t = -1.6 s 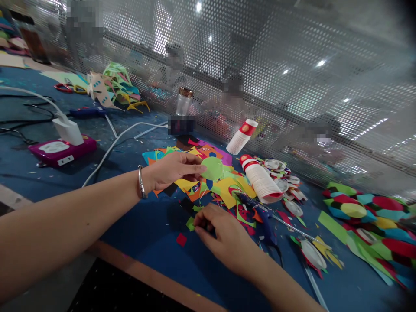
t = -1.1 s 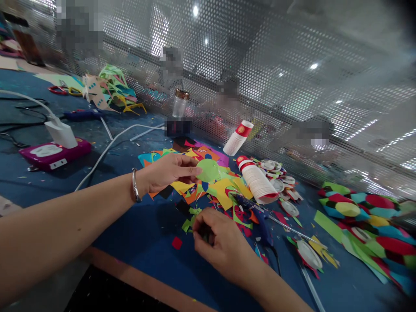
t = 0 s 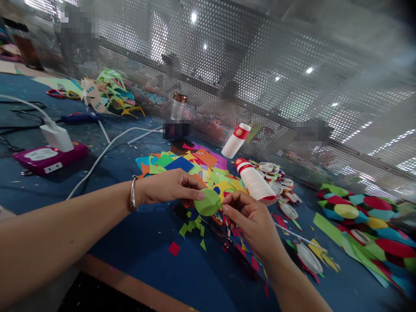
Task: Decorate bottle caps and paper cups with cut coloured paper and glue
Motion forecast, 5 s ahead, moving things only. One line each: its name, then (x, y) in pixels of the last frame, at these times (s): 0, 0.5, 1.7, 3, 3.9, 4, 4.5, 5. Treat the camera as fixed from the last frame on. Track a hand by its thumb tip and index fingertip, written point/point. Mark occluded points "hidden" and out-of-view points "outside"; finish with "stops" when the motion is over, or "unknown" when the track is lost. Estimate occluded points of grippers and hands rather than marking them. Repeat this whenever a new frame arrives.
green paper circle: (207, 202) (207, 205) (207, 196) (203, 175) (205, 179) (206, 180) (208, 183) (210, 188)
blue hot glue gun: (258, 224) (258, 224) (258, 224) (258, 224) (294, 223) (297, 224) (281, 210) (267, 215)
left hand: (209, 198)/(210, 202) (210, 201)/(209, 206) (208, 193)/(206, 198) (202, 175)/(201, 171) (204, 182)/(197, 175) (205, 183)/(196, 176) (208, 184)/(198, 180) (210, 189)/(202, 183)
right hand: (221, 204)/(223, 205) (221, 205)/(222, 205) (227, 198)/(225, 202) (255, 219)/(259, 222) (301, 230)/(295, 236) (305, 229)/(293, 230) (271, 213)/(271, 224) (251, 224)/(252, 238)

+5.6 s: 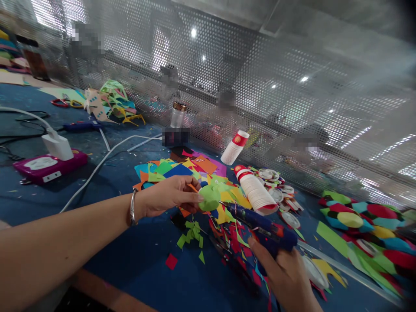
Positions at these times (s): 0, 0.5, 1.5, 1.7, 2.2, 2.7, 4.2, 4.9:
green paper circle: (209, 198) (209, 198) (207, 187) (206, 187) (204, 184) (203, 184) (208, 206) (209, 208)
left hand: (208, 199)/(201, 193) (208, 199)/(201, 192) (202, 183)/(202, 187) (202, 183)/(203, 187) (201, 180)/(199, 184) (201, 180)/(198, 184) (208, 203)/(207, 200) (211, 206)/(207, 203)
right hand: (249, 237)/(249, 249) (250, 237)/(253, 257) (256, 227)/(262, 250) (263, 233)/(275, 255) (201, 235)/(202, 234) (203, 234)/(200, 239) (221, 215)/(221, 216) (219, 217)/(220, 219)

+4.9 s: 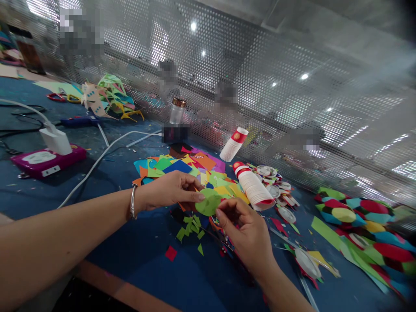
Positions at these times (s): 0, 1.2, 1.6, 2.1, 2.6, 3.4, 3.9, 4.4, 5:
green paper circle: (208, 202) (207, 213) (210, 203) (205, 188) (204, 188) (209, 206) (208, 206) (208, 211) (207, 210)
blue hot glue gun: (258, 227) (258, 227) (258, 227) (258, 227) (267, 230) (292, 232) (276, 233) (270, 234) hidden
left hand: (210, 200)/(206, 197) (211, 201)/(211, 200) (205, 204)/(201, 203) (203, 185)/(201, 185) (202, 185)/(199, 186) (209, 201)/(205, 200) (210, 201)/(207, 201) stops
right hand: (217, 211)/(219, 213) (220, 205)/(222, 212) (226, 203)/(227, 209) (259, 231)/(266, 238) (267, 228)/(267, 235) (292, 230)/(285, 233) (257, 235)/(265, 263) (253, 251)/(248, 243) unknown

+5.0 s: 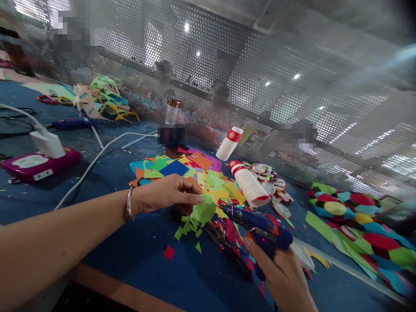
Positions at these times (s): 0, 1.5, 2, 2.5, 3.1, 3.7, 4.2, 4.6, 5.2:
green paper circle: (204, 208) (205, 191) (205, 194) (203, 192) (202, 186) (201, 185) (200, 184) (199, 185) (192, 187)
blue hot glue gun: hidden (272, 223) (291, 229) (272, 225) (265, 231) stops
left hand: (207, 201)/(203, 202) (203, 186)/(200, 190) (203, 188)/(202, 192) (203, 186)/(200, 189) (199, 180)/(198, 183) (197, 177)/(196, 180) (198, 177)/(195, 181) (198, 178)/(193, 184) (197, 177)/(198, 182)

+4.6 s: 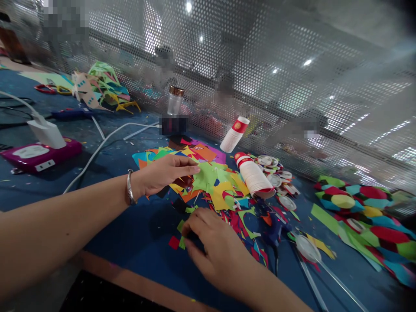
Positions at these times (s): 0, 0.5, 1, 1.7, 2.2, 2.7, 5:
green paper circle: (205, 177) (197, 178) (205, 210) (213, 204) (203, 201) (204, 202) (201, 186)
small green paper piece: hidden hidden hidden (224, 196) (219, 200) (216, 205) hidden
left hand: (204, 170)/(198, 176) (203, 169)/(203, 173) (215, 199)/(213, 201) (218, 193)/(218, 194) (218, 192)/(212, 195) (216, 195)/(211, 198) (206, 188)/(205, 185)
right hand: (189, 240)/(183, 238) (204, 226)/(203, 227) (221, 201)/(219, 201) (227, 194)/(226, 191) (222, 202)/(220, 199) (216, 206)/(220, 205) (272, 227)/(283, 238)

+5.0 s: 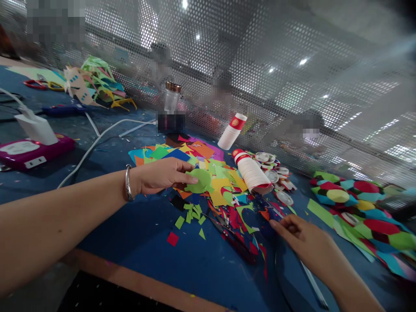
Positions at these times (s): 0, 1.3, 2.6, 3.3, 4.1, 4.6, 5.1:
green paper circle: (199, 181) (200, 182) (201, 194) (201, 188) (198, 199) stops
blue hot glue gun: (267, 218) (317, 223) (269, 225) (269, 225) (279, 226) (268, 231) (266, 231)
left hand: (204, 183)/(203, 180) (203, 187)/(206, 175) (206, 194)/(209, 194) (205, 185)/(204, 184) (201, 198)/(203, 193) (205, 201)/(207, 189) (206, 203)/(208, 189)
right hand: (270, 222)/(281, 232) (318, 237)/(317, 236) (252, 235)/(258, 258) (250, 235)/(257, 256) (257, 236)/(259, 263) (251, 243)/(250, 251) (250, 243)/(243, 233)

